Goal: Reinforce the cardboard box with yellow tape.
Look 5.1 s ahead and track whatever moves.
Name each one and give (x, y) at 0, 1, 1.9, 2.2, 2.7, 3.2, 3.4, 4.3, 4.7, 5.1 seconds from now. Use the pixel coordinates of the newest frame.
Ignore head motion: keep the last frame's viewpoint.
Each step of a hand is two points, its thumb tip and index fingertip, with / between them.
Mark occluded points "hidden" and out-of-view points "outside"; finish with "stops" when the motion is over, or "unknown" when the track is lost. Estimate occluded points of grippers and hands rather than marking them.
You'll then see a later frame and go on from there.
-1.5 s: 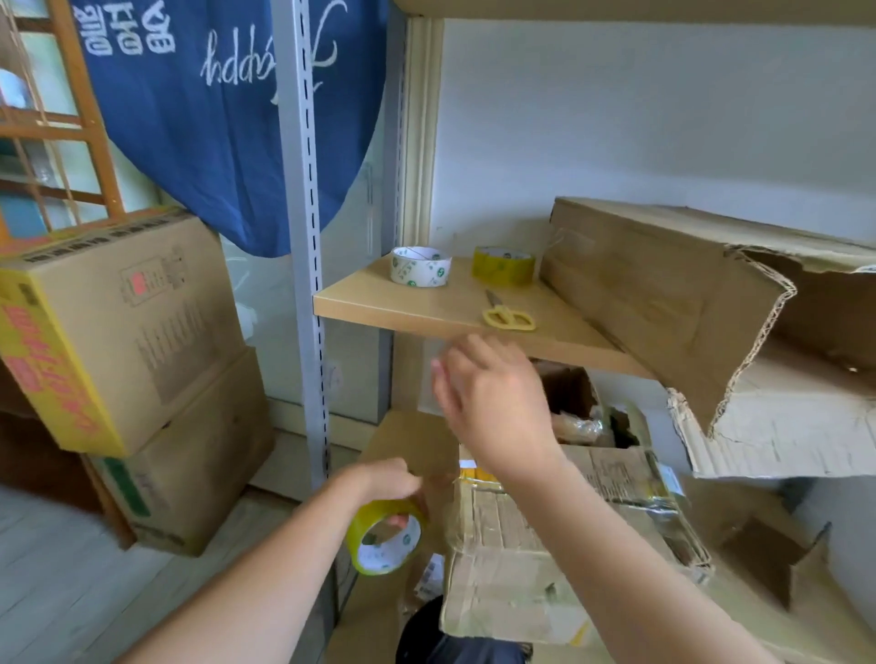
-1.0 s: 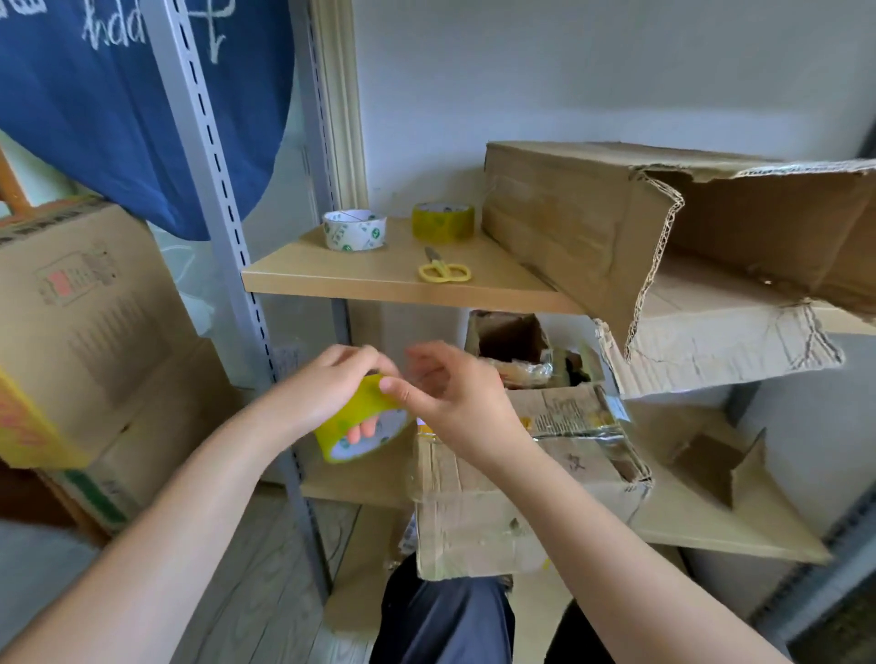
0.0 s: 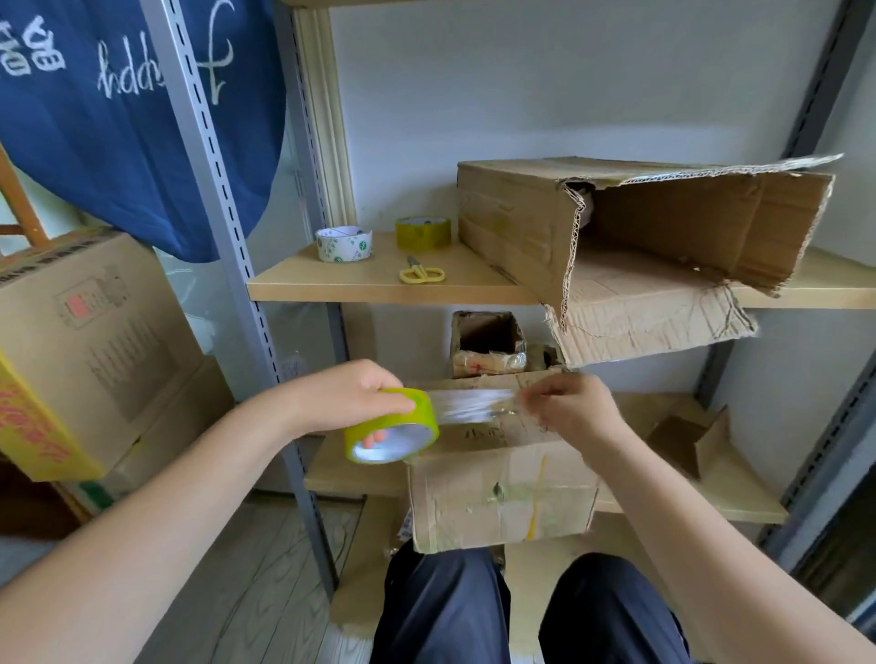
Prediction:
yellow tape roll: (391, 427) (372, 484) (464, 518) (461, 530) (510, 558) (560, 583) (563, 589) (563, 578) (557, 578) (554, 577)
closed taped cardboard box: (501, 465) (501, 465) (583, 451) (582, 454) (589, 453) (591, 447) (594, 450) stops
yellow-handled scissors: (420, 272) (420, 272) (420, 272) (420, 272) (420, 272) (420, 272) (420, 272) (415, 273) (623, 531) (676, 600)
left hand: (413, 399)/(382, 423) (414, 437)/(386, 463) (504, 466)/(486, 493) (480, 487)/(480, 493) (527, 504)/(536, 520) (581, 520)/(588, 532) (577, 531)/(587, 542) (589, 518)/(592, 533) stops
right hand: (532, 398)/(529, 405) (615, 427)/(634, 418) (493, 500)/(496, 445) (481, 488)/(504, 438) (538, 484)/(525, 442) (577, 491)/(552, 443) (561, 493)/(543, 447) (439, 259)/(430, 263) (632, 556)/(625, 568) (676, 609)/(693, 643)

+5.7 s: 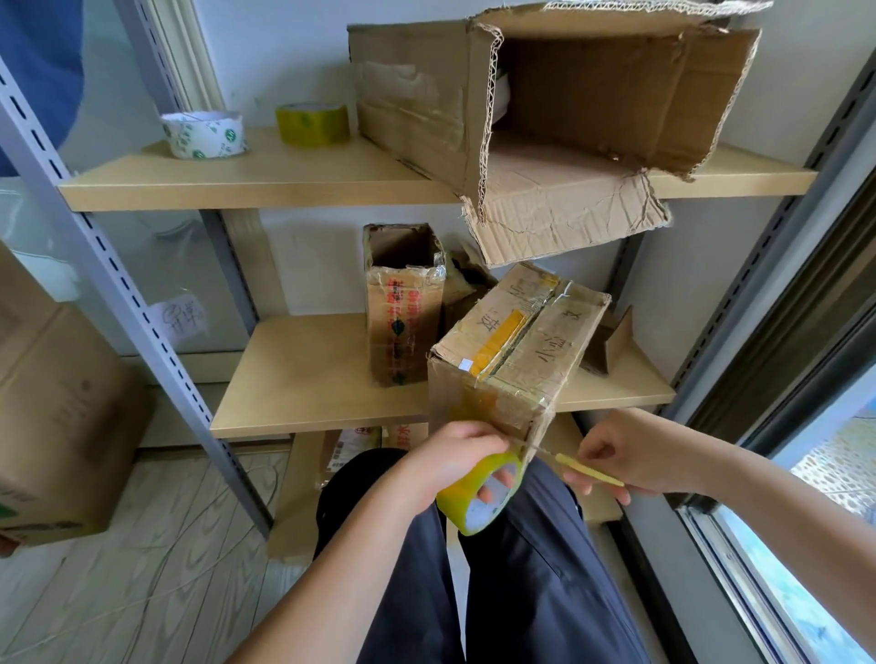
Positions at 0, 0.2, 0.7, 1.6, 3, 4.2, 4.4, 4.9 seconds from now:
yellow tape roll: (479, 493) (463, 522) (457, 522) (357, 397) (225, 295) (246, 276) stops
yellow-handled scissors: (575, 464) (594, 469) (281, 176) (330, 168) stops
left hand: (506, 440)/(510, 448) (488, 471)/(486, 476) (468, 462)/(469, 467) (349, 380)/(362, 349) (201, 264)/(184, 215) (217, 265)/(178, 269) (395, 350)/(394, 320) (486, 376)/(436, 340)
right hand: (556, 467)/(576, 495) (600, 476)/(602, 502) (312, 192)/(333, 202) (364, 340)/(356, 338) (250, 215)/(252, 227) (375, 347)/(366, 341) (529, 340)/(518, 317) (497, 421)/(501, 378)

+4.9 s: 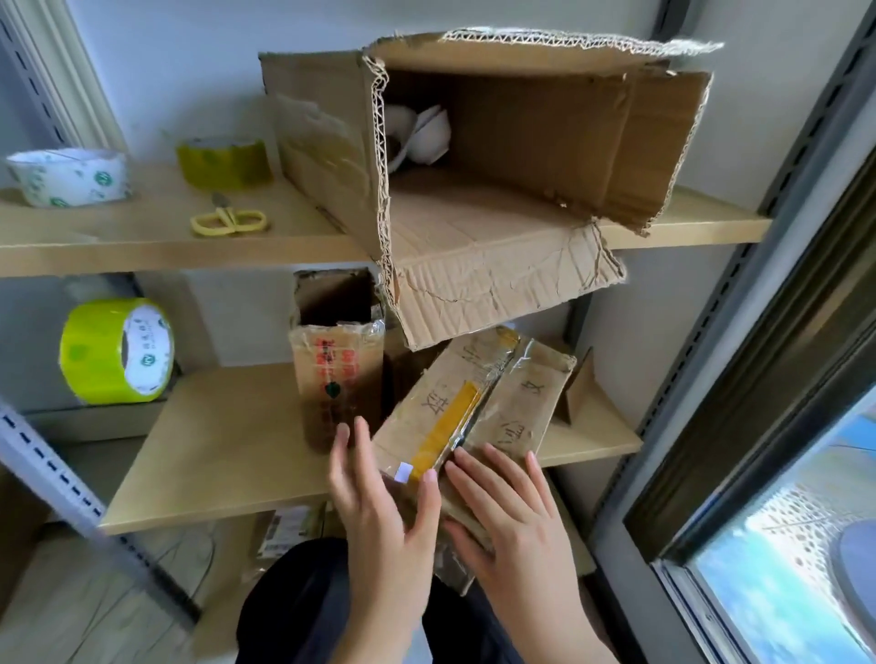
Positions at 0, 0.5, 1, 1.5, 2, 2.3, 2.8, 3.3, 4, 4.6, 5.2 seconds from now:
closed taped cardboard box: (468, 431) (456, 437) (467, 475) (404, 553) (401, 581) (422, 588) (422, 575) (418, 593) (414, 588) (390, 485) (403, 473)
left hand: (426, 464)/(367, 418) (436, 476)/(387, 498) (393, 541)/(397, 516) (261, 543)/(287, 549) (464, 474)/(457, 399) (501, 470)/(507, 478) (396, 441)/(396, 413) (367, 485)/(374, 454) (398, 455)/(392, 437) (329, 367)/(316, 388) (267, 408)/(266, 438)
right hand: (441, 519)/(446, 460) (539, 369)/(536, 330) (523, 364)/(534, 397) (513, 494)/(503, 439) (502, 483)/(492, 446) (560, 495)/(516, 481) (449, 453)/(481, 396) (505, 468)/(444, 473) (430, 520)/(435, 476) (442, 487)/(490, 458) (487, 401)/(481, 380)

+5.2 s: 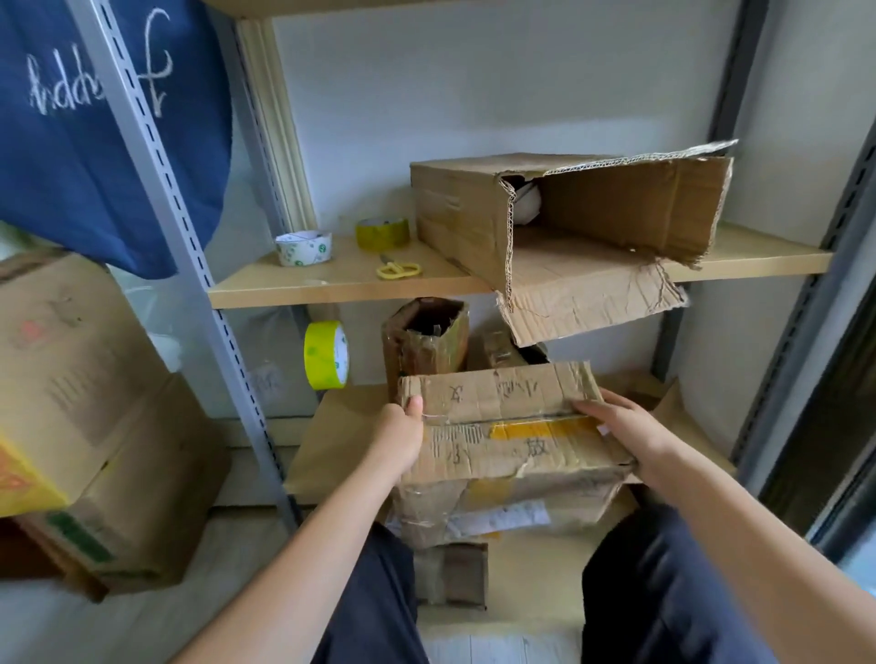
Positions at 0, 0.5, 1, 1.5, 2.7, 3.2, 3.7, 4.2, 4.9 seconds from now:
yellow tape roll: (326, 355) (326, 355) (326, 355) (303, 368) (313, 409) (376, 410) (329, 388) (348, 419) (353, 420)
closed taped cardboard box: (506, 449) (472, 421) (462, 421) stops
left hand: (412, 394)/(407, 419) (400, 390)/(394, 386) (261, 330)/(261, 343) (314, 310)/(321, 331) (346, 352)/(364, 371) (406, 364)/(372, 394) (364, 359)/(319, 367) (379, 381)/(353, 396) (382, 380)/(357, 398)
right hand: (572, 396)/(567, 383) (524, 391)/(521, 383) (378, 330)/(381, 321) (333, 294)/(325, 315) (390, 333)/(387, 315) (464, 357)/(463, 348) (559, 344)/(573, 341) (551, 390)/(550, 381) (418, 399)/(456, 368)

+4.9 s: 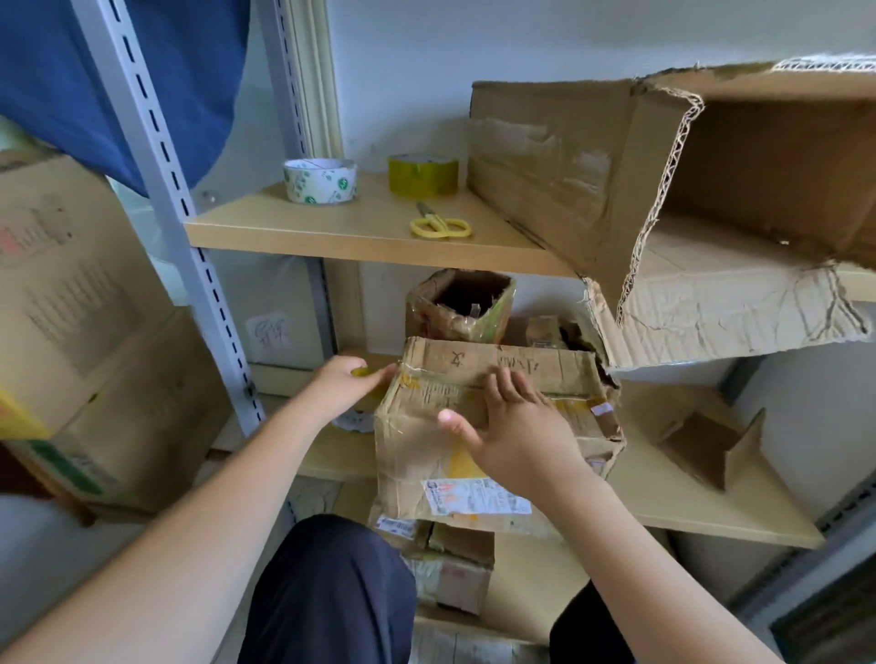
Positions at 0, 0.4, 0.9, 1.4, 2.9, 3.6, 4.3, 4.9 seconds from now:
yellow tape roll: (359, 404) (360, 401) (384, 434) (372, 486) (333, 511) (404, 535) (420, 545) (424, 528)
closed taped cardboard box: (493, 431) (502, 438) (545, 448) (551, 447) (545, 444) (544, 440) (542, 441) (545, 432)
left hand: (399, 363)/(365, 382) (397, 364)/(364, 377) (366, 408)/(367, 414) (391, 452)/(365, 466) (333, 478)/(340, 500) (419, 497)/(388, 524) (432, 509)/(436, 538) (423, 493)/(424, 530)
right hand: (443, 406)/(495, 365) (369, 405)/(434, 387) (420, 437)/(476, 406) (422, 461)/(481, 406) (434, 442)/(477, 402) (433, 448)/(479, 403) (419, 450)/(479, 392) (476, 408)/(487, 369)

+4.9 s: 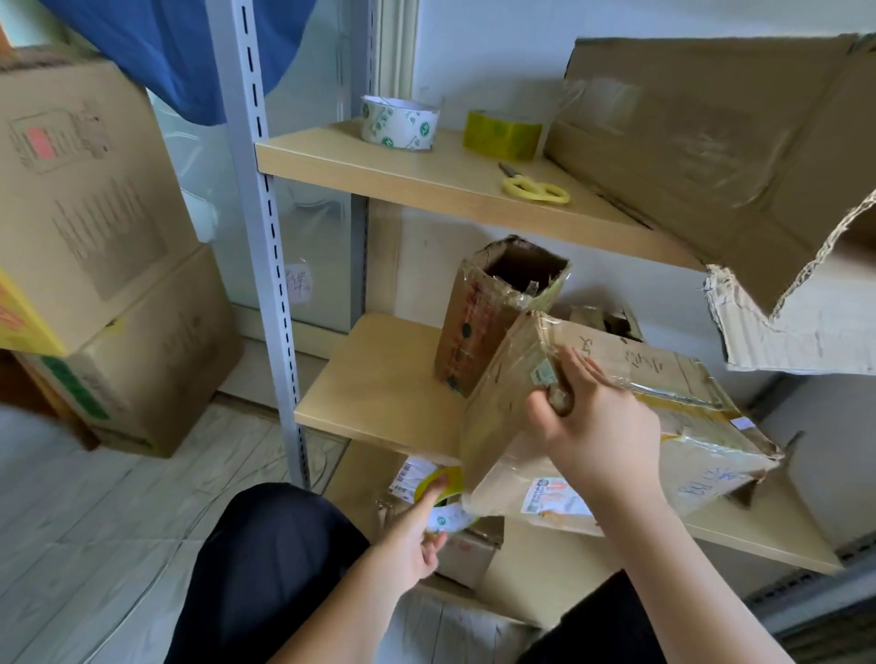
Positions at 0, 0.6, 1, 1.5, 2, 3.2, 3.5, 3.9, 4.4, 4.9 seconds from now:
yellow tape roll: (446, 501) (524, 422) (607, 432) (608, 439) (529, 465) (543, 511) (584, 522) (597, 461) (613, 489) (630, 505)
closed taped cardboard box: (609, 424) (704, 454) (742, 484) (762, 481) (747, 472) (807, 484) (830, 491) outside outside outside
left hand: (452, 466)/(443, 503) (526, 396)/(531, 416) (630, 398)/(579, 412) (619, 396)/(577, 428) (552, 434)/(525, 447) (580, 479)/(543, 506) (585, 484)/(577, 494) (640, 455)/(608, 457) (676, 485)/(626, 472) (656, 501)/(656, 487)
right hand: (541, 389)/(550, 350) (865, 420)/(849, 457) outside (637, 381)/(656, 351) (624, 401)/(644, 341) (702, 411)/(699, 354) (807, 404)/(810, 387) outside outside outside

